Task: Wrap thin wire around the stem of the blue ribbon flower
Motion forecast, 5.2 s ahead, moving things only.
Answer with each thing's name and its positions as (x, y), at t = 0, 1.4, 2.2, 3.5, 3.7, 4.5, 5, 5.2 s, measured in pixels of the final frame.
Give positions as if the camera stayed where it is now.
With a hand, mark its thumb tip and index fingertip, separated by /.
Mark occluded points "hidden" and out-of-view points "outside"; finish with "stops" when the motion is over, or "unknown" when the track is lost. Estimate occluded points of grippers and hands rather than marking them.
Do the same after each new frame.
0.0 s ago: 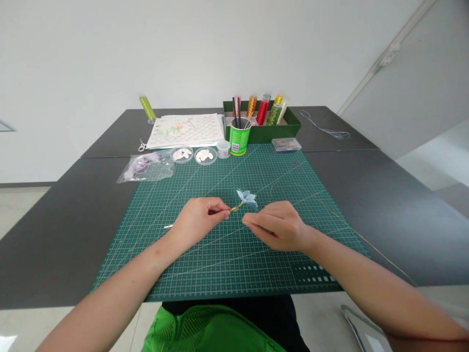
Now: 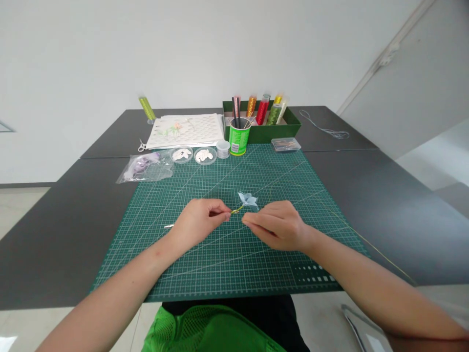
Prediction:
blue ribbon flower with stem: (246, 201) (265, 226) (229, 172) (263, 236) (263, 237) (268, 236) (251, 197) (234, 177)
thin green wire: (241, 219) (242, 206) (239, 212) (243, 213) (244, 214) (246, 209) (243, 207) (240, 206)
left hand: (229, 214)/(230, 219) (238, 227)/(239, 228) (219, 193)/(221, 188) (238, 242)/(244, 248) (239, 244)/(243, 251) (241, 237)/(245, 240) (232, 210)/(235, 208) (223, 198)/(225, 192)
right hand: (249, 222)/(244, 224) (244, 201)/(247, 208) (246, 218)/(240, 218) (246, 209)/(244, 209) (246, 208)/(244, 210) (245, 205)/(246, 209) (245, 207)/(255, 215) (244, 208)/(248, 218)

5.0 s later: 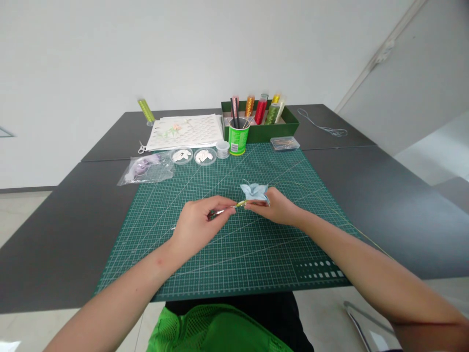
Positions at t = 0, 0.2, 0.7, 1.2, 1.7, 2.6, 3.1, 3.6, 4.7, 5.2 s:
blue ribbon flower with stem: (252, 196) (235, 176) (235, 183) (260, 225) (269, 235) (231, 172) (241, 193) (259, 228) (258, 203) (243, 183)
thin green wire: (244, 206) (241, 205) (240, 214) (246, 213) (248, 206) (241, 213) (244, 216) (246, 213) (245, 206) (252, 193)
left hand: (233, 209)/(236, 207) (224, 197)/(226, 192) (220, 197)/(222, 196) (235, 222)/(234, 224) (245, 232)/(244, 232) (222, 193)/(222, 187) (226, 206)/(230, 208) (234, 232)/(242, 238) (237, 217)/(239, 218) (232, 204)/(236, 201)
right hand: (246, 206)/(256, 214) (245, 207)/(250, 217) (248, 219)/(244, 221) (251, 214)/(248, 215) (251, 203)/(250, 203) (246, 216)/(249, 223) (251, 219)/(246, 219) (250, 211)/(247, 211) (247, 206)/(256, 213) (253, 191)/(244, 189)

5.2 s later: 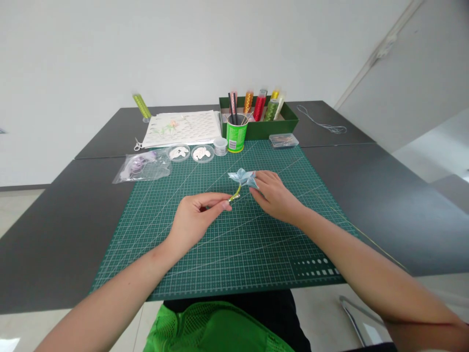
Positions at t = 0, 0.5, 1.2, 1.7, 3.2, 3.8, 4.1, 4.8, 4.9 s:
blue ribbon flower with stem: (241, 181) (244, 183) (243, 185) (243, 187) (240, 185) (234, 175) (233, 175) (266, 238) (267, 239)
thin green wire: (251, 191) (274, 192) (237, 200) (238, 200) (237, 200) (236, 201) (235, 210) (245, 193) (245, 192)
left hand: (230, 202)/(234, 199) (233, 204)/(237, 198) (234, 203)/(232, 200) (233, 197)/(237, 206) (239, 202)/(245, 211) (230, 196)/(236, 206) (226, 195)/(226, 203) (244, 240)/(239, 249) (244, 240)/(240, 248)
right hand: (251, 189)/(242, 187) (236, 201)/(223, 192) (234, 198)/(241, 206) (236, 198)/(245, 210) (235, 200)/(234, 202) (241, 202)/(232, 204) (241, 216)/(235, 219) (250, 191)/(241, 186) (247, 188)/(239, 184)

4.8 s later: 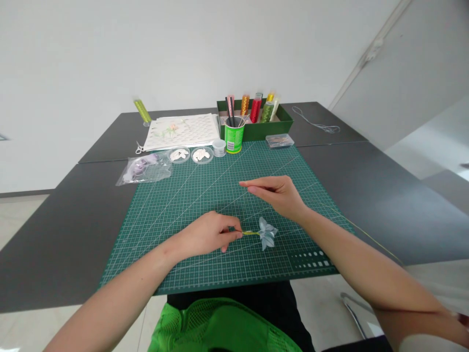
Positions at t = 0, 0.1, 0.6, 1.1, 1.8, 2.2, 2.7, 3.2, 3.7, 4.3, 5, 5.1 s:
blue ribbon flower with stem: (264, 233) (264, 234) (262, 224) (258, 232) (259, 233) (262, 233) (237, 178) (218, 160) (228, 171) (235, 178) (256, 221) (258, 226)
thin green wire: (243, 191) (243, 190) (240, 194) (239, 196) (242, 194) (239, 198) (235, 201) (234, 206) (256, 172) (224, 205) (238, 209) (239, 207)
left hand: (243, 235)/(239, 244) (244, 235)/(239, 243) (242, 229)/(237, 238) (244, 241)/(239, 255) (242, 241)/(236, 253) (242, 240)/(235, 251) (222, 194)/(223, 199) (208, 180)/(211, 178) (216, 187)/(221, 185) (220, 192)/(225, 190) (235, 222)/(236, 232) (236, 228)/(238, 238)
right hand: (247, 189)/(239, 185) (245, 186)/(238, 183) (243, 191)/(235, 190) (247, 190)/(234, 189) (252, 191)/(240, 189) (240, 190)/(234, 192) (239, 200)/(234, 203) (241, 208)/(237, 212) (255, 172)/(257, 169) (230, 214)/(219, 210) (247, 211)/(234, 209) (247, 208)/(235, 204)

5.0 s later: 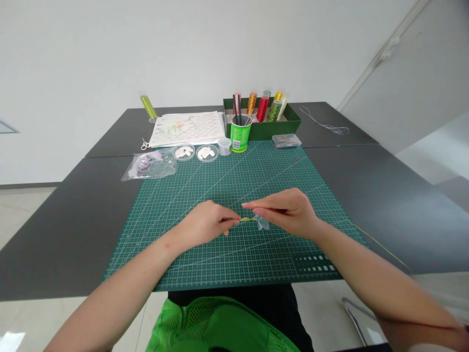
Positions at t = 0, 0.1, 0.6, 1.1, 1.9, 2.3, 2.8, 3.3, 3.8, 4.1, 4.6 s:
blue ribbon flower with stem: (260, 222) (263, 227) (270, 235) (270, 232) (253, 208) (264, 219) (268, 216) (270, 217) (276, 228) (261, 198) (246, 191)
thin green wire: (243, 208) (244, 207) (243, 198) (244, 196) (259, 184) (260, 172) (245, 198) (248, 208) (248, 213) (247, 205) (243, 216)
left hand: (239, 221)/(239, 232) (240, 228)/(242, 238) (244, 236)/(246, 245) (243, 233)/(246, 228) (231, 211)/(230, 212) (237, 221)/(241, 222) (238, 219)/(243, 218) (240, 221)/(243, 217) (246, 229)/(244, 227) (235, 205)/(234, 204) (229, 201)/(230, 204)
right hand: (253, 212)/(240, 209) (253, 208)/(240, 204) (245, 196)/(236, 192) (245, 193)/(238, 192) (288, 173)/(261, 181) (268, 162)/(257, 167) (255, 184)/(240, 186) (248, 211)/(250, 214) (248, 207)/(248, 212) (246, 206)/(249, 213) (249, 217)/(242, 220)

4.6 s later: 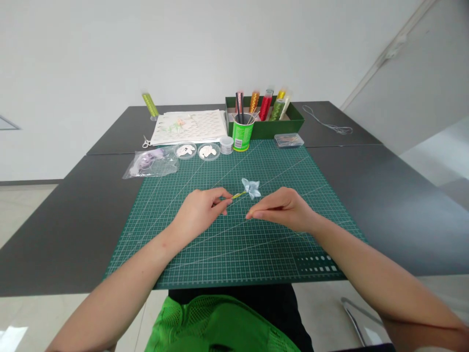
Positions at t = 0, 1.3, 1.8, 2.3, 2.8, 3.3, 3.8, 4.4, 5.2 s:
blue ribbon flower with stem: (248, 190) (246, 176) (229, 163) (247, 193) (264, 223) (271, 229) (254, 187) (247, 180) (255, 199)
thin green wire: (245, 215) (242, 202) (245, 210) (253, 221) (247, 200) (245, 195) (240, 203) (258, 185) (245, 214)
left hand: (230, 200)/(232, 203) (227, 191)/(229, 183) (216, 180)/(217, 178) (229, 202)/(228, 209) (243, 226)/(240, 232) (246, 231)/(244, 237) (233, 200)/(236, 194) (232, 195)/(235, 193) (235, 208)/(236, 214)
right hand: (251, 216)/(244, 220) (245, 204)/(244, 207) (254, 219)/(249, 220) (263, 226)/(253, 226) (259, 197)/(244, 197) (251, 193)/(237, 191) (250, 205)/(243, 207) (256, 181)/(249, 174) (257, 220)/(242, 219)

